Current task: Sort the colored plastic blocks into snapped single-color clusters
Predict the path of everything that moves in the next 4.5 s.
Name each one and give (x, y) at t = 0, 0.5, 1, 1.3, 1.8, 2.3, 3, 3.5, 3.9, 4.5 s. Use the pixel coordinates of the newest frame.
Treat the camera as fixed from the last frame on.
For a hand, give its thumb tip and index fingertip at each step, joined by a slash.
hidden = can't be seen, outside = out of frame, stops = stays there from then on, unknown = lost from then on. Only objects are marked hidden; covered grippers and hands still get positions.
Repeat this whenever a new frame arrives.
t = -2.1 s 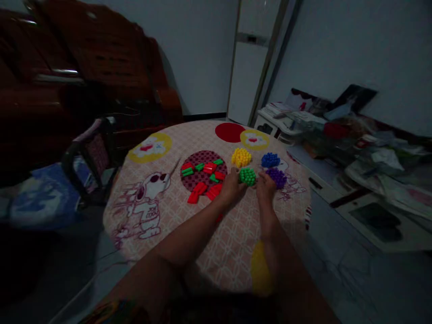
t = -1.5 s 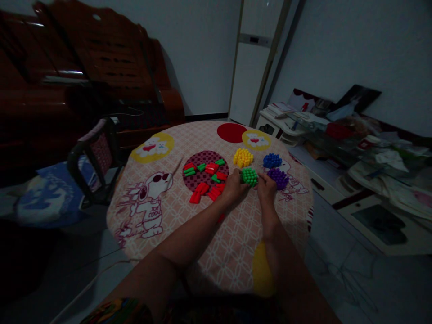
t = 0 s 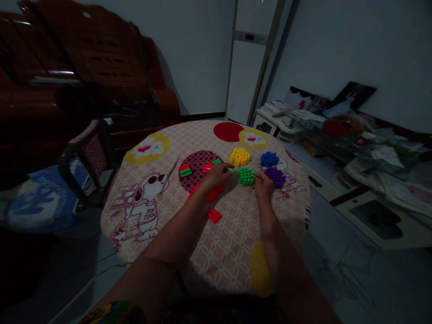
green plastic block: (217, 162) (217, 162) (217, 162) (217, 162) (220, 164) (222, 166) (228, 168) (238, 176) stops
left hand: (230, 173)/(233, 167) (233, 176)/(237, 172) (235, 177)/(241, 170) (232, 175)/(237, 162) (216, 170)/(220, 161) (220, 170)/(221, 165) (226, 171)/(229, 168) (237, 184)/(238, 174) (240, 183)/(241, 176) (210, 180)/(217, 177)

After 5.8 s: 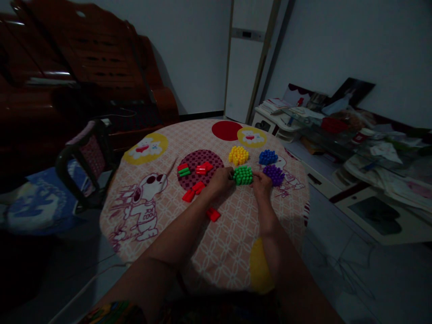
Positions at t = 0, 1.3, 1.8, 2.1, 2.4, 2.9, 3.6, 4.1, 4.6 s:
green plastic block: (184, 172) (187, 171) (214, 175) (233, 178) (232, 180) (234, 180) (236, 178) hidden hidden
red plastic block: (223, 176) (223, 176) (223, 176) (223, 176) (223, 176) (223, 176) (224, 175) (224, 175) (253, 191)
left hand: (232, 182)/(234, 176) (188, 173)/(187, 169) (208, 164)/(208, 162) (226, 181)/(232, 177) (226, 181)/(233, 180) (245, 184)/(250, 183) (229, 168)/(230, 165) (224, 180)/(223, 177) (255, 197)/(252, 195)
right hand: (255, 177)/(250, 173) (255, 177)/(250, 173) (255, 177)/(250, 173) (255, 176)/(250, 173) (255, 177)/(250, 173) (256, 176)/(251, 173) (256, 177)/(252, 173) (261, 189)/(257, 186) (255, 195)/(252, 191)

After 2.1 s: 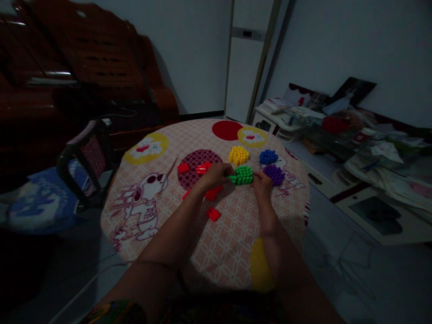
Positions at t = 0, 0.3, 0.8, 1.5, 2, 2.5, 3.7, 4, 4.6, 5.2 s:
red plastic block: (223, 175) (223, 175) (223, 175) (224, 175) (225, 175) (253, 191) (256, 193) stops
red plastic block: (211, 195) (211, 195) (211, 195) (211, 195) (211, 195) (211, 195) (210, 194) (227, 185) (253, 196) (254, 197)
left hand: (227, 180)/(233, 176) (226, 181)/(233, 180) (246, 184)/(250, 183) (229, 168)/(231, 164) (224, 180)/(223, 177) (255, 197)/(252, 195) (207, 192)/(209, 190) (223, 186)/(222, 184) (248, 197)/(252, 194) (246, 192)/(249, 184)
right hand: (255, 176)/(250, 173) (255, 177)/(250, 173) (257, 176)/(251, 173) (257, 176)/(252, 172) (261, 189)/(257, 186) (255, 195)/(252, 190) (258, 194)/(259, 197) (257, 194)/(259, 197) (265, 193)/(261, 200) (265, 193)/(260, 199)

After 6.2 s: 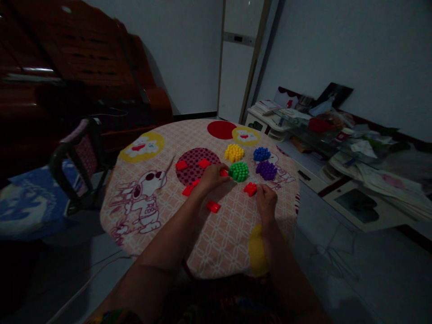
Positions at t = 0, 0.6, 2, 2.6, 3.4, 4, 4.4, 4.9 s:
red plastic block: (224, 173) (236, 187) (247, 191) (247, 191) hidden hidden hidden hidden
red plastic block: (196, 183) (196, 183) (196, 183) (201, 182) (243, 187) stops
left hand: (229, 178)/(228, 172) (233, 191)/(239, 184) (239, 187)/(239, 183) (200, 186)/(200, 179) (242, 182)/(240, 185) (242, 186)/(244, 187) (208, 163)/(210, 161) (194, 166)/(191, 159)

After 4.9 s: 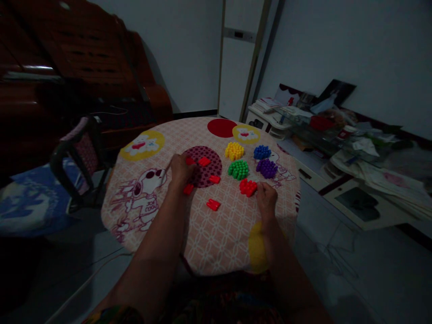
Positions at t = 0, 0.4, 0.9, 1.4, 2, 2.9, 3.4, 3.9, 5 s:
red plastic block: (190, 161) (229, 180) (240, 185) (240, 187) (240, 187) hidden hidden hidden hidden
red plastic block: (204, 161) (204, 161) (204, 161) (205, 161) (206, 162) (235, 180) (253, 192) (253, 192) hidden
red plastic block: (213, 204) (213, 204) (213, 204) (213, 204) (213, 204) (213, 204) (213, 204) (215, 206) (248, 190)
left hand: (194, 164)/(191, 157) (230, 185)/(232, 178) (240, 193)/(240, 185) (215, 168)/(214, 167) (206, 163)/(208, 163) (261, 195)/(262, 194) (249, 184)/(250, 181) (214, 206)/(218, 200) (247, 194)/(247, 195)
right hand: (260, 184)/(257, 192) (261, 184)/(258, 192) (261, 183)/(258, 192) (260, 184)/(258, 192) (262, 183)/(258, 191) (273, 183)/(263, 185) (270, 182)/(262, 186) unknown

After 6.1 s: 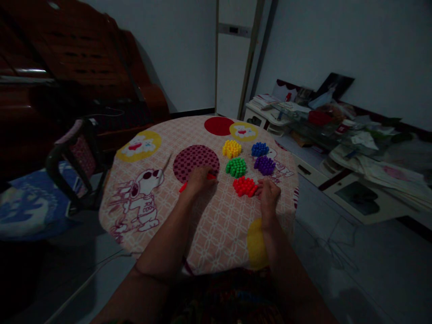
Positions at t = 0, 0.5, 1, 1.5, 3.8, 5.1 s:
red plastic block: (212, 176) (230, 183) (247, 189) (243, 194) hidden hidden
red plastic block: (183, 188) (183, 188) (183, 188) hidden (236, 186) hidden
green block cluster: (236, 167) (236, 167) (236, 167) (236, 167) (236, 167) (217, 170)
yellow block cluster: (232, 148) (232, 148) (232, 148) (232, 148) (232, 148) (219, 150)
blue block cluster: (260, 149) (260, 149) (260, 149) (260, 149) (260, 149) (231, 146)
purple block cluster: (265, 166) (265, 166) (265, 166) (265, 166) (265, 166) (233, 168)
left hand: (214, 181)/(213, 176) (226, 182)/(229, 180) (250, 193)/(250, 193) (206, 167)/(204, 168) (233, 193)/(236, 184) (193, 154)/(187, 147)

